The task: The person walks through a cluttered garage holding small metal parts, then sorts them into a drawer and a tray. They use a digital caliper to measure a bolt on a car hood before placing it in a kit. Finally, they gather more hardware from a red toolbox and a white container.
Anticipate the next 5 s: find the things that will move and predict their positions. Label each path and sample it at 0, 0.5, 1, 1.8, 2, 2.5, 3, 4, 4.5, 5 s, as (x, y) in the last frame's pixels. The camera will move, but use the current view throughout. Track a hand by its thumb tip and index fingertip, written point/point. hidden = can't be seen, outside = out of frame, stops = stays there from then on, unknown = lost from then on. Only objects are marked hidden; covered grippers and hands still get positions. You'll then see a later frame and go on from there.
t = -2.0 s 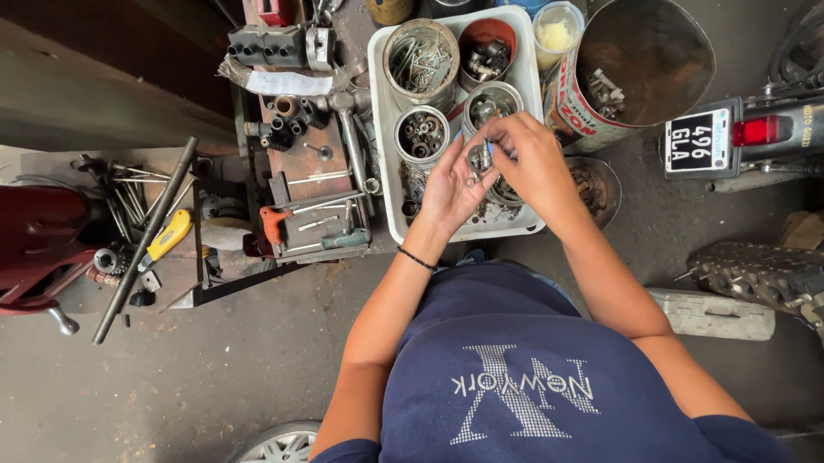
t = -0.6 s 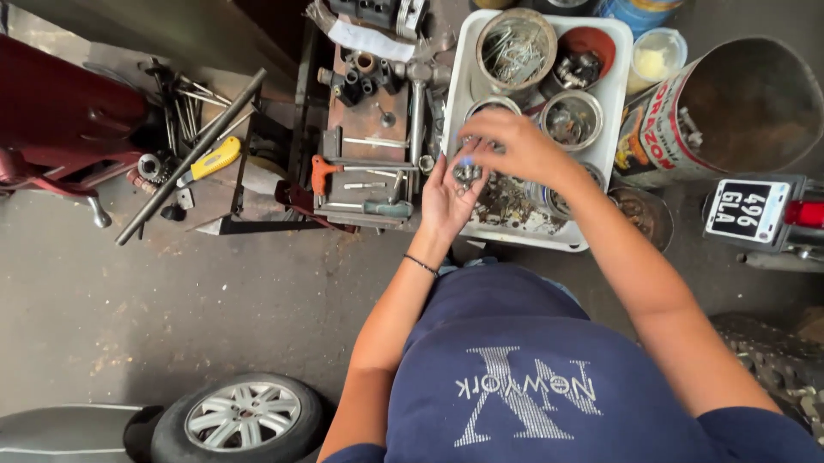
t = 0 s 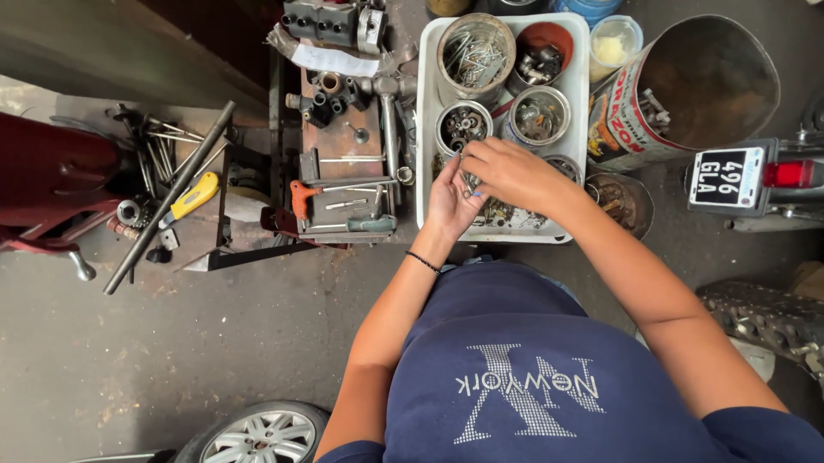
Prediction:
handful of small metal hardware: (470, 184) (481, 174) (505, 145) (493, 131) (498, 129) (505, 131) (501, 134) (497, 135) (506, 135) (509, 133)
left hand: (456, 155)/(474, 158) (477, 152)/(495, 151) (501, 116)/(522, 113) (480, 106)/(512, 86) (482, 105)/(513, 82) (488, 105)/(519, 81) (486, 111)/(514, 85) (466, 113)/(509, 86) (474, 116)/(517, 89) (476, 112)/(519, 86)
right hand: (483, 191)/(468, 169) (496, 172)/(490, 169) (525, 120)/(521, 111) (552, 117)/(552, 105) (501, 155)/(507, 140) (507, 157)/(511, 147) (508, 155)/(510, 149) (567, 116)/(570, 101) (505, 163)/(507, 155) (517, 154)/(531, 167)

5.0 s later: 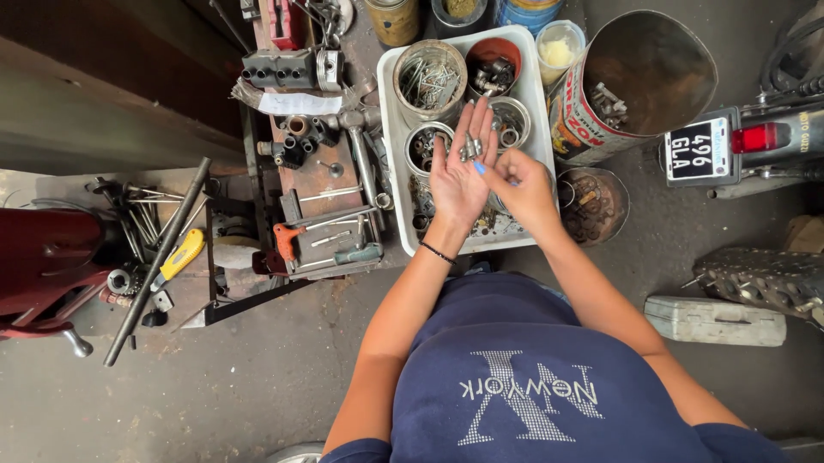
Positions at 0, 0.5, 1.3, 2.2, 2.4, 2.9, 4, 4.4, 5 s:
handful of small metal hardware: (470, 149) (473, 146) (474, 153) (478, 151) (484, 150) (479, 152) (501, 186) (405, 255) (411, 260)
thin steel bolt: hidden hidden (528, 179) (535, 160) (537, 156) (520, 189) hidden hidden hidden
left hand: (435, 135)/(471, 105) (448, 136)/(466, 102) (443, 143)/(472, 112) (461, 125)/(492, 103) (463, 126)/(492, 105) (460, 133)/(486, 110) (463, 172)/(495, 134) (376, 236)/(396, 197) (393, 231)/(423, 205)
right hand: (481, 168)/(497, 178) (469, 167)/(486, 154) (533, 135)/(520, 169) (480, 149)/(480, 144) (532, 142)/(527, 153) (515, 194)/(513, 182) (502, 199)/(507, 182) (443, 211)/(428, 208) (413, 254)/(421, 237)

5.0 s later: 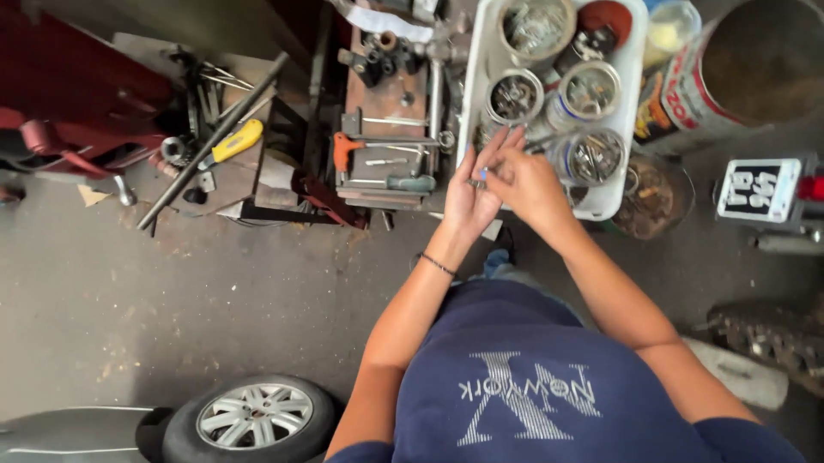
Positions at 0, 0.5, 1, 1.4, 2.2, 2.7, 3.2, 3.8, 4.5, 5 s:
silver socket bit: hidden (541, 153) (552, 142) (478, 178) (186, 303) outside outside outside outside outside
left hand: (471, 146)/(507, 129) (532, 113)/(580, 102) (536, 103)/(582, 78) (451, 152)/(484, 119) (163, 335)/(156, 314) outside outside outside outside outside
right hand: (483, 175)/(494, 162) (586, 164)/(593, 157) (583, 146)/(605, 119) (480, 184)/(478, 170) (186, 301)/(191, 308) outside outside outside outside outside

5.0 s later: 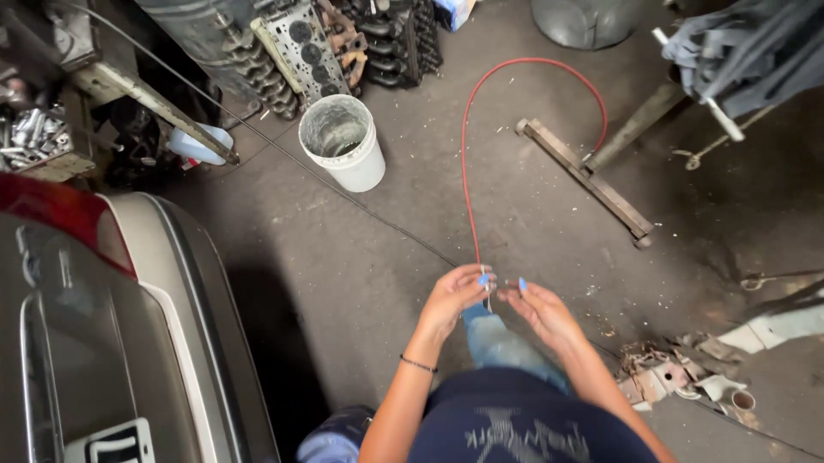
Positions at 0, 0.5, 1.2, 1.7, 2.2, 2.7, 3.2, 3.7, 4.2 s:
silver socket bit: (487, 293) (411, 54) outside outside outside outside outside outside outside
short steel socket bit: (507, 288) (448, 65) outside outside outside outside outside outside outside
left hand: (487, 281)/(486, 268) (409, 45)/(406, 42) outside outside outside outside outside outside outside
right hand: (520, 285)/(509, 281) (450, 51)/(447, 66) outside outside outside outside outside outside outside

